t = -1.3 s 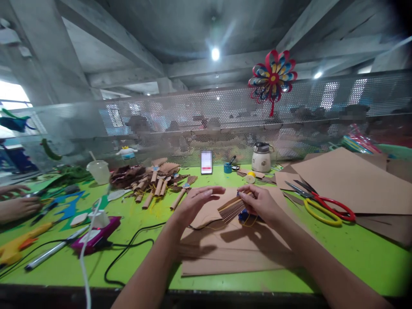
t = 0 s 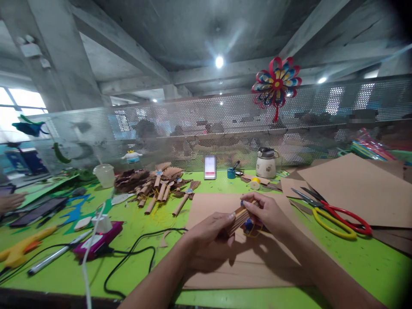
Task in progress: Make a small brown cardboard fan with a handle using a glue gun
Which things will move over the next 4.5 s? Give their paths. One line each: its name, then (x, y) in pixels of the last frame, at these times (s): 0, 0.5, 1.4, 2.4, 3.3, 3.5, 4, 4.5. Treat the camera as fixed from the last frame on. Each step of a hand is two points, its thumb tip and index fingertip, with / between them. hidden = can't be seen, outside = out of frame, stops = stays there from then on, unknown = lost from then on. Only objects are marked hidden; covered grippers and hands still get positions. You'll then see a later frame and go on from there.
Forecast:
pleated brown cardboard fan piece: (238, 220) (237, 218) (237, 216) (146, 198) (214, 189) (217, 193) (227, 193) (220, 195)
thin yellow string: (250, 231) hidden hidden hidden hidden hidden (251, 203) hidden
left hand: (235, 215)/(240, 234) (234, 212)/(235, 233) (234, 217)/(237, 230) (155, 201)/(159, 197) (215, 194)/(217, 194) (219, 198)/(222, 200) (224, 199)/(231, 205) (220, 201)/(225, 204)
right hand: (243, 203)/(242, 202) (243, 203)/(241, 202) (242, 202)/(241, 201) (250, 195)/(249, 198) (251, 196)/(250, 198) (250, 196)/(249, 198) (248, 193)/(255, 207) (232, 178)/(222, 173)

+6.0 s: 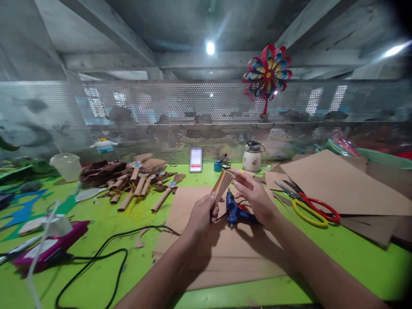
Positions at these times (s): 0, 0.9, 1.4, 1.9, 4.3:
pleated brown cardboard fan piece: (221, 186) (204, 184) (185, 182) (200, 184) (213, 192)
blue hot glue gun: (236, 213) (236, 213) (233, 210) (239, 202) (242, 183)
thin yellow string: hidden (219, 228) (195, 224) hidden (213, 229)
left hand: (216, 193)/(222, 202) (204, 191)/(207, 195) (188, 187)/(191, 187) (200, 190)/(204, 195) (210, 199)/(210, 205)
right hand: (236, 182)/(234, 174) (218, 288)/(211, 292) (240, 215)/(240, 216) (247, 213)/(243, 205) (242, 189)/(244, 200)

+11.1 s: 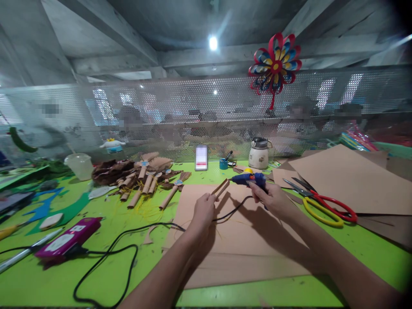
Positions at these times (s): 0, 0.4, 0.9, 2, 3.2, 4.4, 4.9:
blue hot glue gun: (250, 179) (250, 179) (249, 182) (247, 184) (247, 183) (245, 187) (244, 188)
right hand: (250, 185)/(257, 201) (250, 185)/(258, 202) (249, 186)/(257, 202) (246, 189)/(253, 205) (248, 188)/(254, 204) (244, 192)/(253, 207) (243, 193)/(253, 208)

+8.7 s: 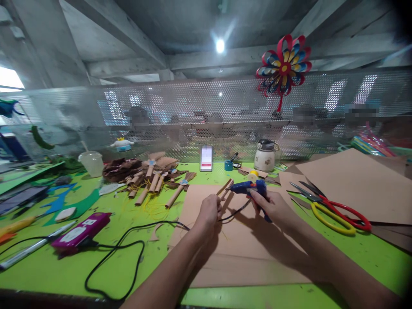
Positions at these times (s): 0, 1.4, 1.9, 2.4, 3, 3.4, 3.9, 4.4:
pleated brown cardboard fan piece: (225, 190) (224, 191) (224, 190) (232, 193) (242, 197) (243, 200) stops
blue hot glue gun: (251, 188) (250, 188) (258, 182) (256, 192) (263, 208) stops
right hand: (251, 192)/(258, 211) (251, 193)/(259, 211) (258, 185)/(264, 204) (255, 198)/(257, 194) (252, 201)/(246, 183) (256, 205)/(250, 191) (261, 203)/(256, 192) (265, 201)/(261, 194)

